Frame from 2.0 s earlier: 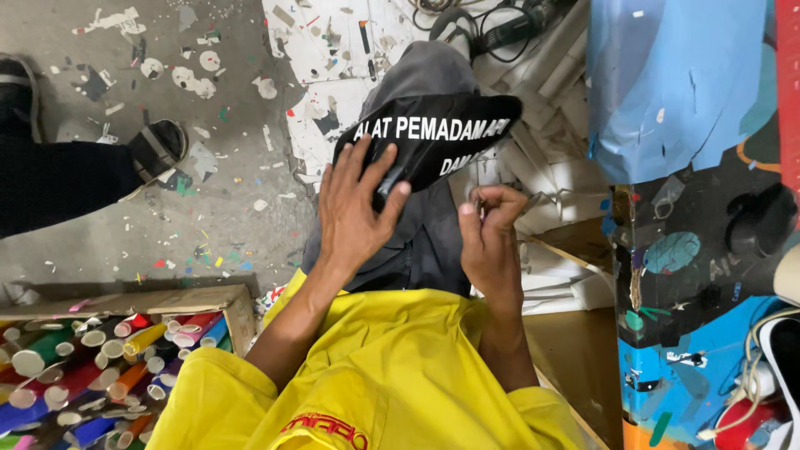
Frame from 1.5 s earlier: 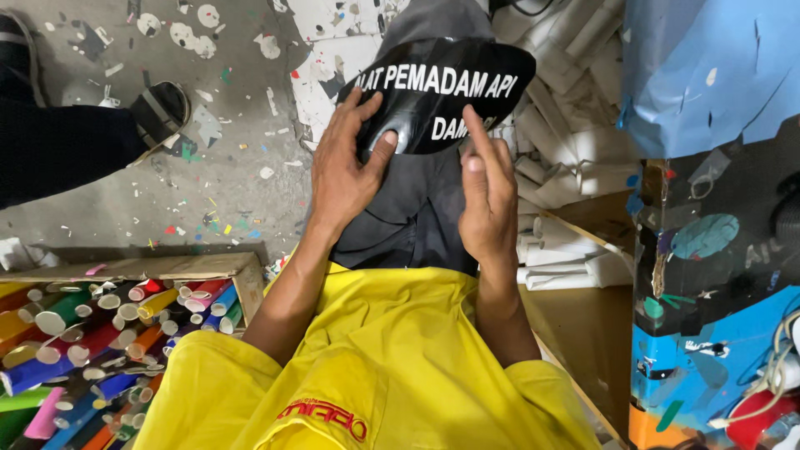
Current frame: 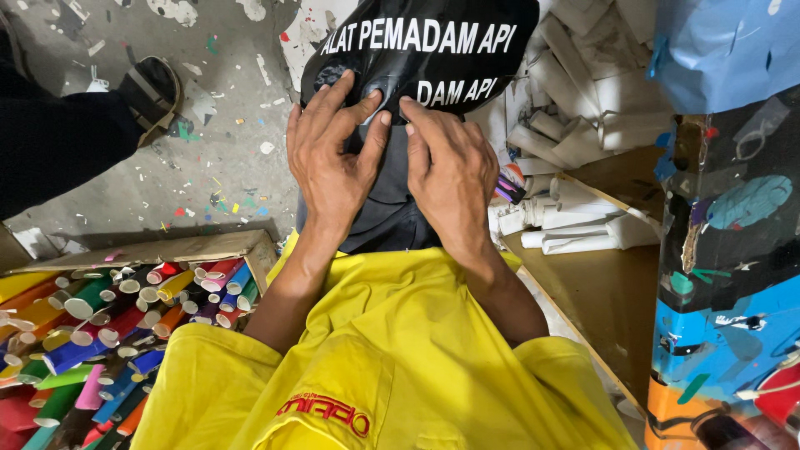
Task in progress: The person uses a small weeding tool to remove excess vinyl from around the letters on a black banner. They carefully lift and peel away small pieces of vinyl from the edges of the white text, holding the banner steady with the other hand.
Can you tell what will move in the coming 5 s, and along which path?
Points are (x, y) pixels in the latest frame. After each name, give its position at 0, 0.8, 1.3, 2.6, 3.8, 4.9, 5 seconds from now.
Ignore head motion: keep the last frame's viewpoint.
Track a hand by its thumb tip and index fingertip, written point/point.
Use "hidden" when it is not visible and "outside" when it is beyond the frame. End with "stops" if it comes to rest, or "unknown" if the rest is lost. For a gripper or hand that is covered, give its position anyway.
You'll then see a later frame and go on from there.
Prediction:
purple craft knife: (502, 186) (446, 140) (449, 138) (459, 136) (460, 139) (473, 168) (471, 164)
left hand: (385, 119)/(374, 97) (389, 121)/(384, 95) (385, 132)/(405, 101) (389, 134)/(411, 98) (394, 133)/(416, 95) (396, 128)/(390, 108) (397, 133)/(391, 109)
right hand: (414, 127)/(407, 100) (424, 118)/(422, 100) (430, 118)/(426, 102) (439, 123)/(445, 98) (425, 108)/(436, 102) (438, 134)/(447, 99) (413, 141)/(421, 100)

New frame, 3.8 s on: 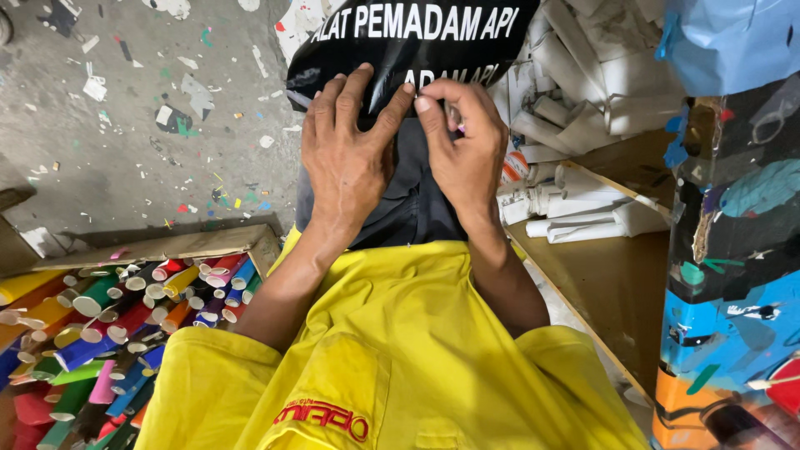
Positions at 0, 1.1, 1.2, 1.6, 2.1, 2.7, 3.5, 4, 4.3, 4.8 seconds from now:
purple craft knife: (458, 127) (472, 159) (469, 153) (460, 132) (454, 130) (505, 166) (501, 176) (493, 174) (438, 127) (444, 131)
clump of black vinyl scraps: hidden (356, 116) (361, 122) (355, 139) (366, 146) (362, 136) (362, 134) (362, 134) (365, 137) (379, 133)
left hand: (388, 124)/(408, 83) (390, 119)/(382, 98) (391, 124)/(384, 99) (386, 138)/(376, 106) (392, 144)/(387, 111) (390, 139)/(380, 109) (390, 136)/(379, 110) (389, 136)/(379, 108) (390, 135)/(381, 103) (394, 136)/(395, 94)
right hand: (420, 96)/(430, 89) (433, 123)/(441, 86) (408, 132)/(414, 87) (441, 130)/(458, 100) (427, 110)/(427, 92) (409, 118)/(409, 106) (406, 121)/(396, 96) (404, 115)/(398, 95) (414, 111)/(411, 94) (422, 114)/(420, 97)

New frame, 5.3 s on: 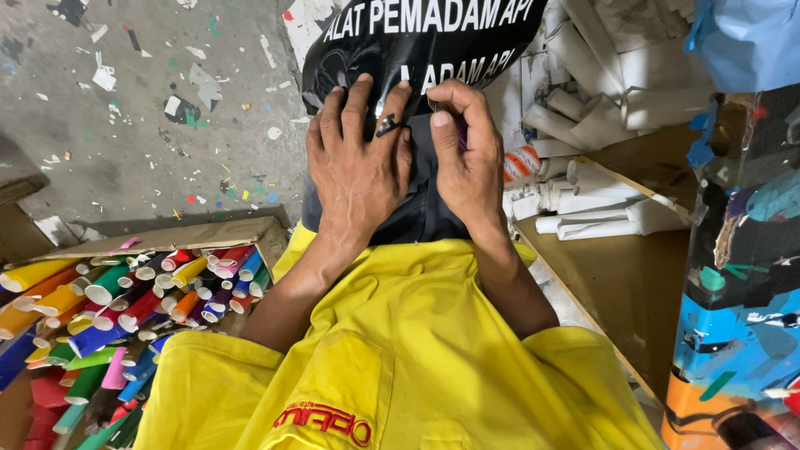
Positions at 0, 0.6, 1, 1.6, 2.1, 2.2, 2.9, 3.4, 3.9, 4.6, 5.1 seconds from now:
purple craft knife: (459, 130) (459, 113) (451, 101) (458, 101) (466, 105) (469, 110) (481, 156) (447, 148) (463, 158) (530, 169) (500, 123)
clump of black vinyl scraps: (388, 125) (385, 125) (391, 121) (396, 124) (399, 123) (397, 124) (400, 127) (394, 126) (402, 126) (320, 118) (380, 116)
left hand: (403, 133)/(401, 84) (406, 131)/(400, 82) (405, 131)/(405, 78) (405, 132)/(412, 79) (405, 137)/(415, 80) (406, 137)/(414, 79) (404, 139)/(414, 84) (408, 138)/(414, 83) (406, 138)/(417, 82) (362, 127)/(323, 68) (415, 133)/(400, 86)
right hand: (438, 114)/(435, 97) (448, 115)/(447, 94) (453, 108)/(452, 84) (461, 107)/(463, 85) (468, 115)/(469, 95) (469, 117)/(470, 95) (481, 170)/(486, 144) (405, 132)/(414, 114) (420, 143)/(427, 128) (401, 147)/(419, 79) (485, 115)/(488, 102)

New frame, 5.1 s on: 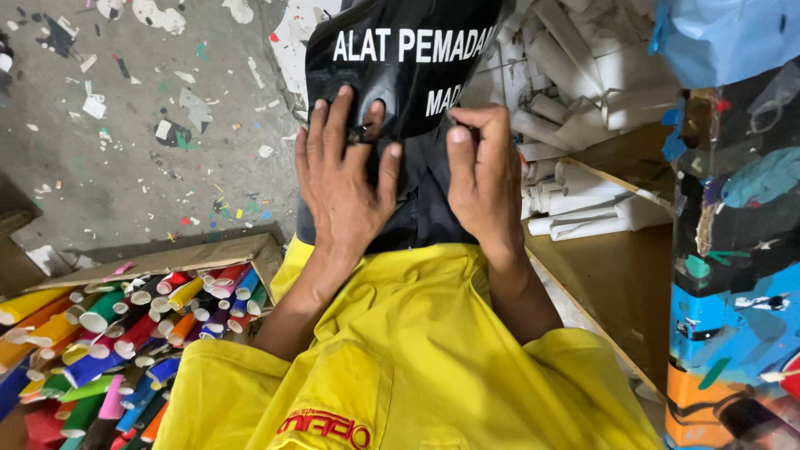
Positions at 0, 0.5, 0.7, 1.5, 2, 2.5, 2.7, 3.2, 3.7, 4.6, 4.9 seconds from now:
black vinyl banner with white letters: (402, 67) (412, 60) (403, 66) (377, 93) (368, 101) (252, 8) outside hidden hidden hidden (325, 88)
purple craft knife: (472, 132) (436, 140) (431, 139) (464, 78) (486, 2) (599, 105) (575, 96) (558, 97) (575, 104) (592, 114) (632, 157)
clump of black vinyl scraps: (360, 132) (327, 122) (339, 133) (395, 159) (359, 155) hidden hidden hidden hidden hidden hidden
left hand: (395, 147)/(377, 103) (376, 128)/(346, 102) (384, 135)/(356, 106) (404, 161)/(398, 135) (397, 153)/(383, 123) (216, 99)/(236, 121) outside outside outside outside (303, 181)/(309, 146)
right hand: (458, 126)/(460, 113) (406, 128)/(414, 115) (406, 126)/(409, 112) (423, 67)/(437, 35) (327, 17)/outside (580, 85)/(584, 76) (552, 75)/(556, 67) (530, 70)/(534, 62) (548, 74)/(552, 70) (572, 82)/(572, 77) (704, 122)/(706, 108)

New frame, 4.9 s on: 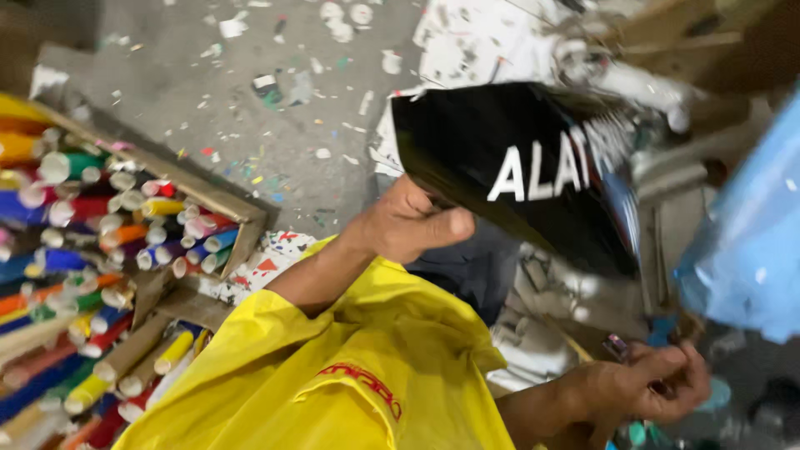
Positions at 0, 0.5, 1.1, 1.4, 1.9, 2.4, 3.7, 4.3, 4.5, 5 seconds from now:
black vinyl banner with white letters: (525, 169) (532, 189) (545, 193) (549, 194) (547, 195) stops
purple craft knife: (621, 349) (575, 351) (540, 247) (541, 247) (560, 287) (561, 292) (551, 283) (528, 239) (529, 245) (544, 251)
left hand: (462, 203)/(475, 187) (467, 166)/(461, 127) (480, 181)/(491, 154) (490, 200)/(488, 169) (486, 195)/(483, 182) (488, 196)/(489, 168) (488, 195)/(492, 166) (504, 201)/(498, 170) stops
right hand: (680, 356)/(682, 349) (620, 345)/(636, 330) (530, 227)/(537, 220) (530, 229)/(538, 224) (514, 221)/(522, 217) (513, 217)/(520, 216) (516, 214)/(523, 207) (521, 222)/(526, 213) (522, 224)/(527, 216) (535, 236)/(541, 226)

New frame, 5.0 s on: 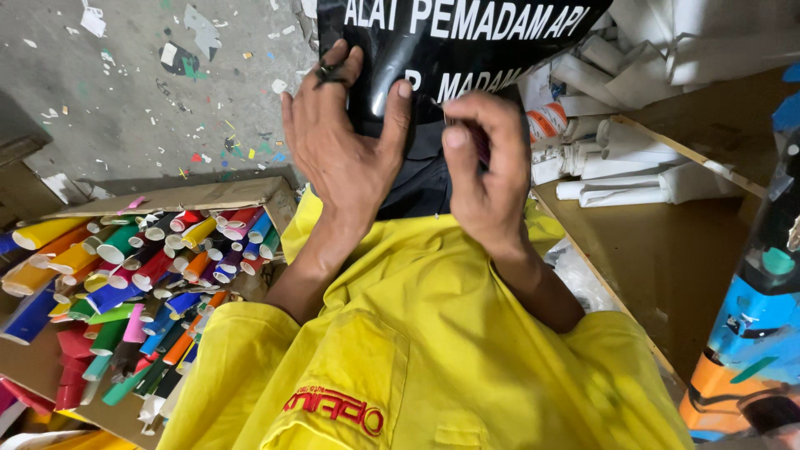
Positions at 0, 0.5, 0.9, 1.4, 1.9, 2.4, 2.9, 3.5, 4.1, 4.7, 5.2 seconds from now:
purple craft knife: (478, 143) (526, 155) (486, 151) (468, 138) (460, 128) (455, 126) (538, 179) (479, 129) (520, 161) (551, 180) (487, 127)
clump of black vinyl scraps: (328, 74) (354, 96) (344, 92) (338, 81) (342, 84) (342, 84) (341, 85) (342, 87) (360, 96) (340, 118) (338, 85)
left hand: (400, 91)/(356, 56) (389, 109)/(363, 64) (388, 98)/(354, 47) (386, 91)/(351, 40) (386, 92)/(351, 40) (385, 91)/(352, 39) (385, 92)/(350, 41) (391, 93)/(349, 42) (392, 107)/(372, 49) (387, 112)/(359, 57) (382, 92)/(346, 45)
right hand: (451, 131)/(455, 106) (383, 130)/(371, 106) (454, 138)/(461, 104) (437, 126)/(444, 112) (428, 114)/(442, 105) (426, 111)/(440, 103) (424, 112)/(424, 95) (449, 103)/(451, 90) (383, 134)/(375, 112) (449, 128)/(459, 76) (453, 107)/(465, 99)

